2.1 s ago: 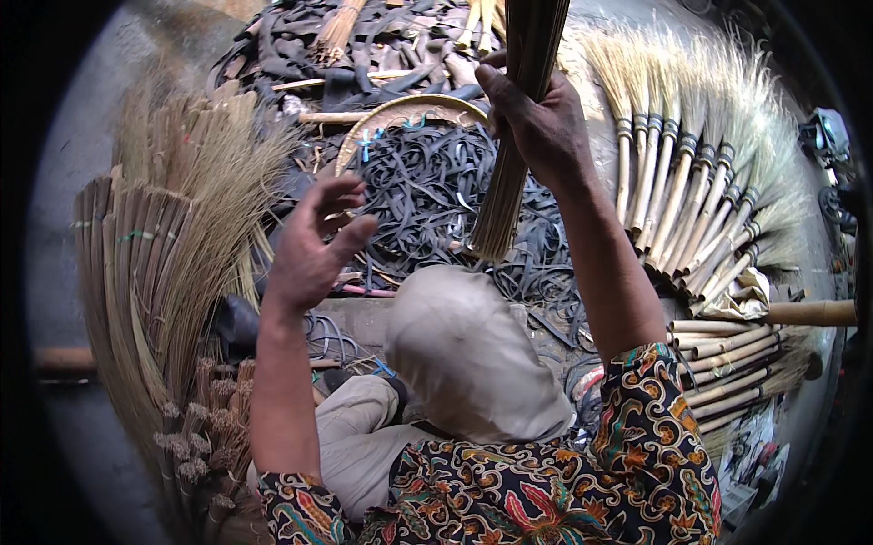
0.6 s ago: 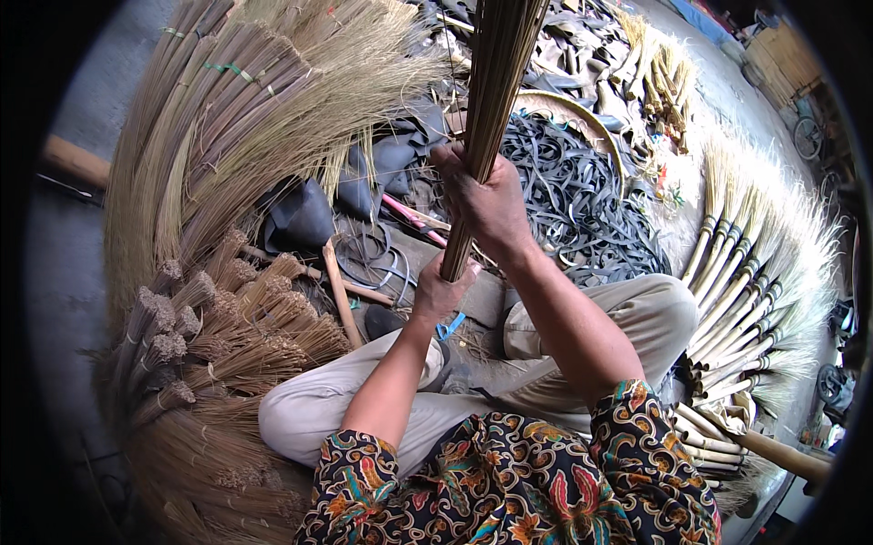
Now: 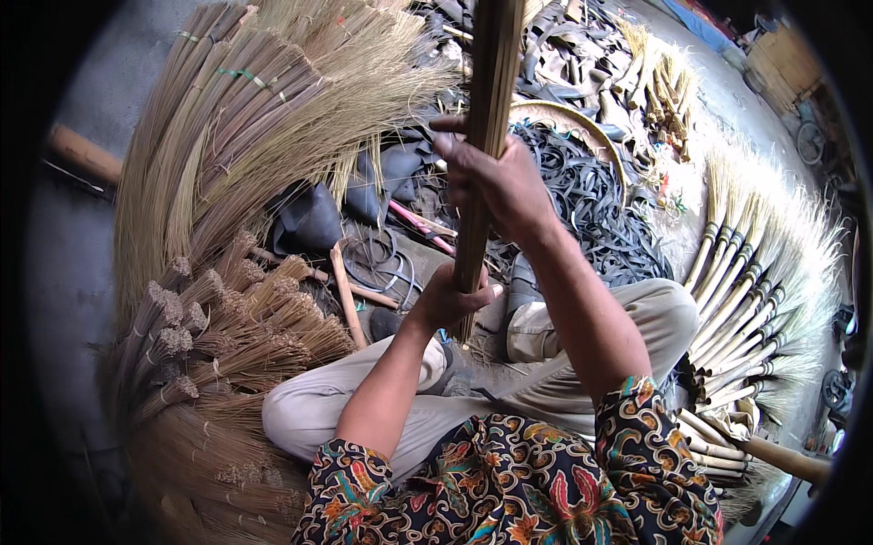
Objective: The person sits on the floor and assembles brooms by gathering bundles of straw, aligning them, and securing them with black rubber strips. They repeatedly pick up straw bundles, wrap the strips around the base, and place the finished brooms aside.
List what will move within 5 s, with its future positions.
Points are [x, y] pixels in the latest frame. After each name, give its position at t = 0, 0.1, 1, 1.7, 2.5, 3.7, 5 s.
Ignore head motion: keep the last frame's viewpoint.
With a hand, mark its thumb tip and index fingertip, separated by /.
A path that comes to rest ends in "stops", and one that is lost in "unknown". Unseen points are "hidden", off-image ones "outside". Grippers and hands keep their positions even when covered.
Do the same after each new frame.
tan straw bundle: [494, 75] [500, 75] [431, 130] [425, 130] [423, 139] [369, 142] [460, 118]
thin wisp of tan straw: hidden hidden hidden hidden [454, 135] [705, 317] hidden
left hand: [493, 279]/[486, 270] [490, 268]/[480, 261] [465, 246]/[458, 220] [468, 265]/[461, 251] [473, 245]/[474, 241] [411, 219]/[406, 233] [485, 255]/[477, 241]
right hand: [434, 150]/[430, 155] [431, 144]/[431, 159] [408, 232]/[410, 215] [413, 223]/[419, 228] [462, 220]/[460, 231] [691, 341]/[684, 350] [420, 201]/[420, 189]

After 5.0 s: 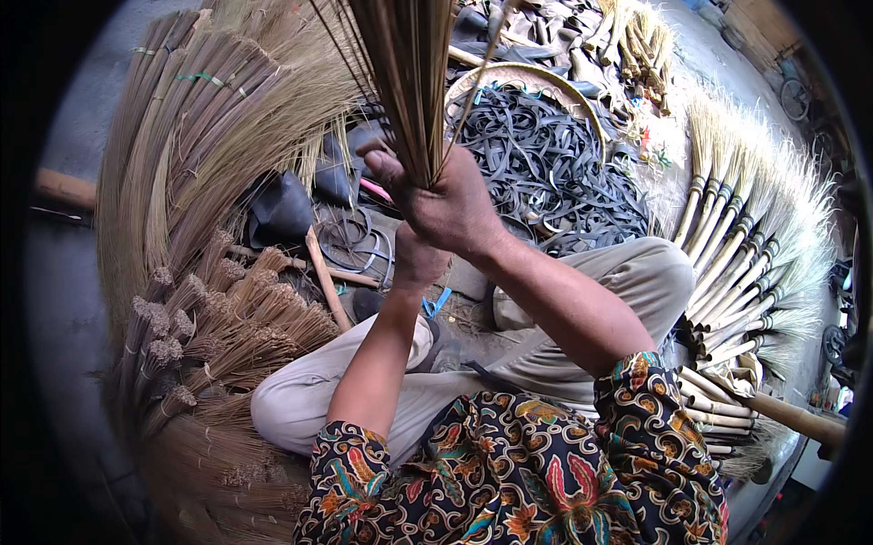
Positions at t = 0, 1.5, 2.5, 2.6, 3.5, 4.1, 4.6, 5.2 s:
tan straw bundle: [412, 82] [449, 70] [260, 153] [249, 165] [307, 136] [334, 125] [417, 172] [403, 108]
black rubber strip: hidden hidden [399, 228] [401, 251] [293, 234] [284, 228] [363, 285] [341, 260]
left hand: [458, 222]/[447, 208] [469, 244]/[462, 236] [278, 229]/[269, 222] [270, 227]/[261, 221] [286, 233]/[269, 225] [298, 242]/[281, 221] [368, 323]/[373, 310] [334, 254]/[327, 249]
right hand: [372, 171]/[373, 159] [421, 161]/[407, 160] [395, 231]/[397, 225] [402, 256]/[400, 250] [287, 240]/[298, 244] [294, 230]/[303, 252] [348, 260]/[347, 246] [292, 236]/[312, 243]

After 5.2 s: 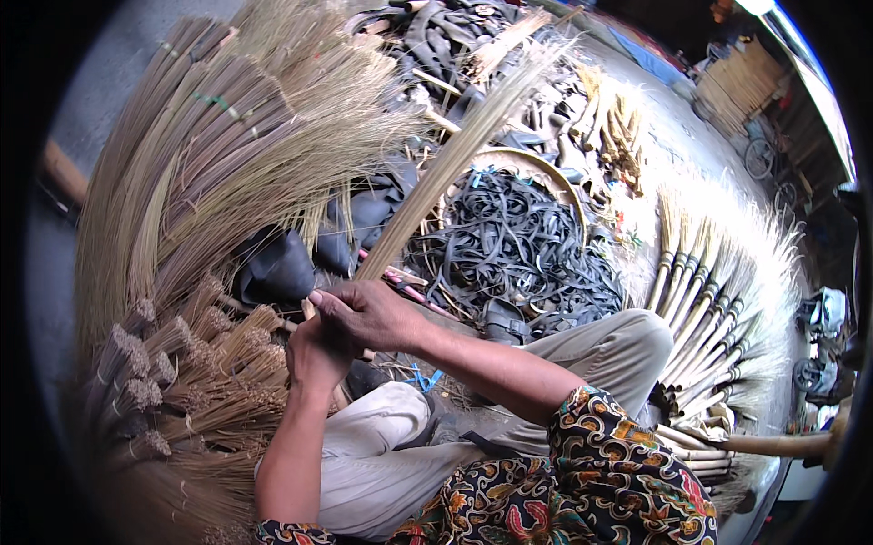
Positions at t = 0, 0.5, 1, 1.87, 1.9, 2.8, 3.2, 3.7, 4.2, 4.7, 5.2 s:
tan straw bundle: [430, 191] [377, 188] [440, 197] [429, 186] [431, 189] [452, 181] [451, 194] [368, 174] [328, 158] [306, 155] [215, 219]
black rubber strip: [364, 334] [347, 312] [368, 317] [357, 303] [357, 305] [368, 304] [351, 302] [353, 290] [334, 265] [332, 269] [339, 337]
left hand: [349, 326]/[340, 320] [345, 311]/[329, 299] [395, 337]/[381, 333] [380, 320]/[346, 311] [380, 318]/[348, 311] [381, 323]/[379, 315] [369, 318]/[353, 314] [356, 292]/[357, 293] [344, 261]/[342, 266] [343, 276]/[334, 264] [290, 256]/[300, 280]
right hand: [320, 305]/[334, 313] [404, 351]/[410, 355] [401, 305]/[395, 294] [380, 307]/[387, 330] [379, 306]/[387, 330] [402, 305]/[392, 292] [356, 306]/[351, 285] [381, 307]/[384, 295] [358, 275]/[360, 263] [365, 289]/[357, 256] [358, 378]/[369, 366]

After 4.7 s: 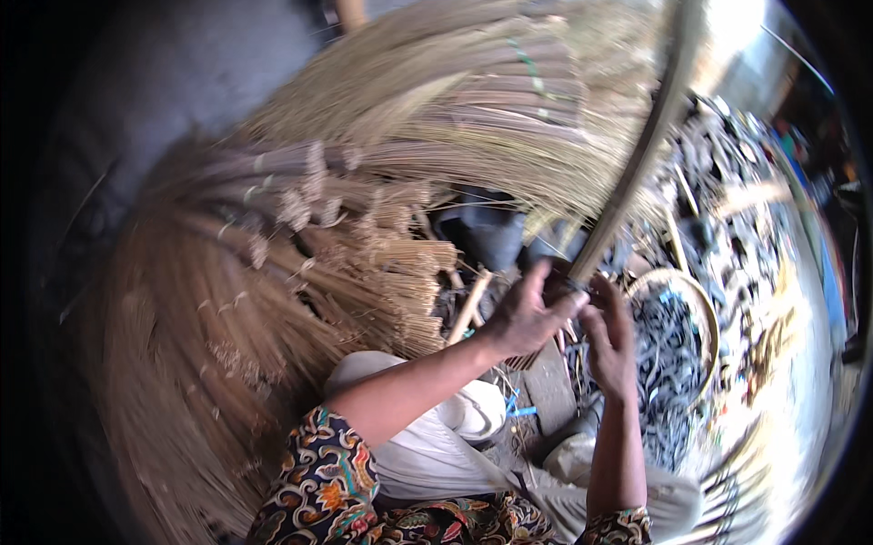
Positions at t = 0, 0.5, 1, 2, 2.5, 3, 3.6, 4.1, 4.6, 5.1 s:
tan straw bundle: [625, 191] [530, 167] [598, 195] [747, 281] [746, 196] stops
black rubber strip: [574, 283] [539, 334] [605, 344] [691, 343] hidden hidden hidden hidden hidden hidden
gray-brown straw bundle: hidden hidden hidden hidden [510, 112] [510, 112] [511, 97] [465, 120] [644, 108] [559, 159]
pale green tie band: hidden hidden hidden hidden [544, 112] [544, 112] hidden hidden hidden [563, 397]
left hand: [584, 297]/[575, 280] [586, 256]/[568, 275] [630, 264]/[600, 281] [635, 295]/[604, 264] [585, 286]/[566, 273] [544, 363]/[542, 330] [518, 349]/[517, 323] [518, 357]/[515, 332] [534, 355]/[521, 326] [623, 248]/[607, 238]
right hand: [580, 316]/[591, 289] [505, 369]/[519, 368] [605, 365]/[638, 332] [668, 350]/[662, 358] [760, 228]/[757, 219] [569, 122]/[579, 106] [543, 102]/[537, 80] [530, 154]/[536, 147] [739, 285]/[746, 279] [551, 404]/[577, 362]

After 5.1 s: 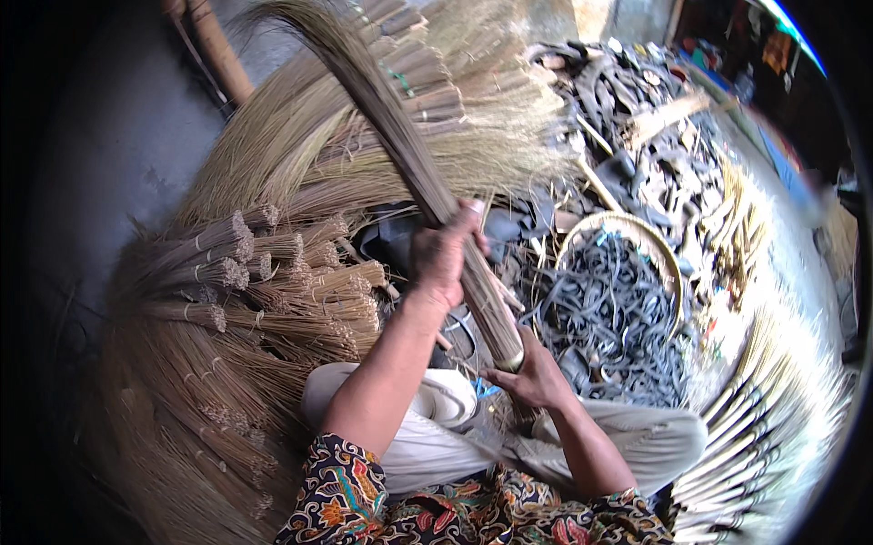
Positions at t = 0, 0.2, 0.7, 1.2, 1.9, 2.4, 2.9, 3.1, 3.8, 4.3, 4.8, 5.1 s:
gray-brown straw bundle: [409, 157] [413, 195] [584, 182] [390, 152] [523, 314] [526, 316] [519, 312] [517, 309] [552, 286] [500, 211] [543, 188] [637, 274]
pale green tie band: [510, 362] [507, 330] [496, 242] [737, 304] hidden hidden hidden hidden hidden hidden hidden hidden
slim gray-brown straw bunch: hidden hidden hidden hidden hidden hidden [537, 323] [537, 322] [580, 298] [775, 411] [654, 434] [698, 381]
left hand: [481, 208]/[475, 205] [475, 234]/[470, 238] [501, 333]/[504, 309] [370, 254]/[358, 240] [512, 369]/[510, 370] [506, 366]/[506, 368] [504, 364]/[504, 368] [506, 365]/[504, 366] [543, 345]/[542, 345] [507, 277]/[500, 280] [541, 302]/[532, 290] [584, 378]/[583, 361]
right hand: [488, 369]/[504, 325] [477, 363]/[493, 328] [569, 253]/[590, 234] [740, 291]/[720, 294] [512, 349]/[502, 355] [511, 354]/[505, 355] [517, 357]/[510, 358] [515, 357]/[508, 357] [559, 334]/[555, 342] [760, 409]/[749, 426] [620, 462]/[625, 470] [748, 369]/[755, 351]

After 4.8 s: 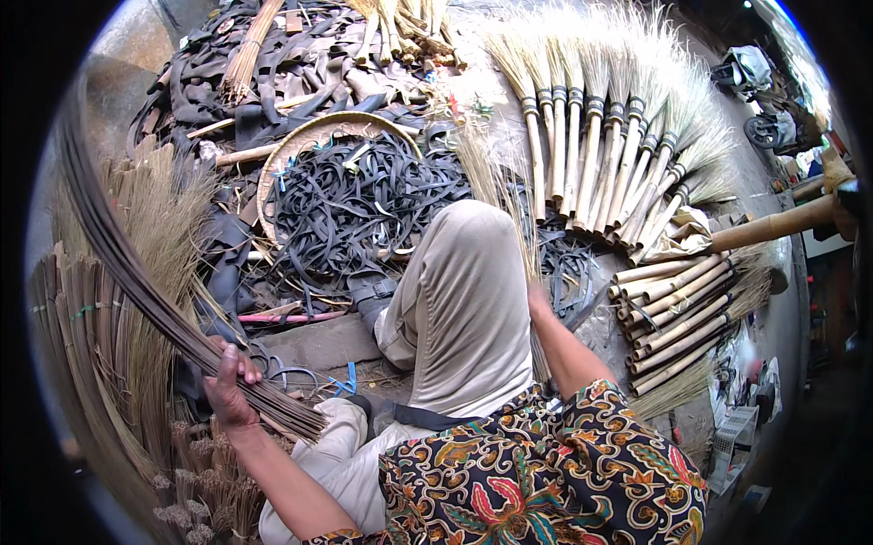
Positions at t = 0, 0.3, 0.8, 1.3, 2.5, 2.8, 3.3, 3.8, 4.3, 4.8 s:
gray-brown straw bundle: [143, 293] [247, 223] [204, 256] [238, 217] [208, 287] [188, 310] [190, 270] [277, 202] [224, 259] [241, 194]
slim gray-brown straw bunch: [507, 225] [471, 159] stops
thin wisp of dark straw: hidden hidden hidden hidden [243, 249] [436, 89] [543, 242] hidden hidden hidden
left hand: [231, 347]/[225, 343] [314, 345]/[303, 332] [292, 320]/[276, 308] [328, 323]/[321, 317] [278, 329]/[283, 322] [260, 339]/[262, 344] [271, 331]/[268, 334] [354, 360]/[339, 344] [312, 321]/[295, 308] [332, 329]/[326, 328]
right hand: [510, 277]/[526, 273] [411, 131]/[433, 95] [212, 348]/[214, 334] [246, 325]/[257, 328] [268, 280]/[273, 293] [438, 109]/[419, 123] [552, 277]/[563, 279] [212, 229]/[223, 185] [239, 347]/[238, 332] [227, 297]/[227, 276]

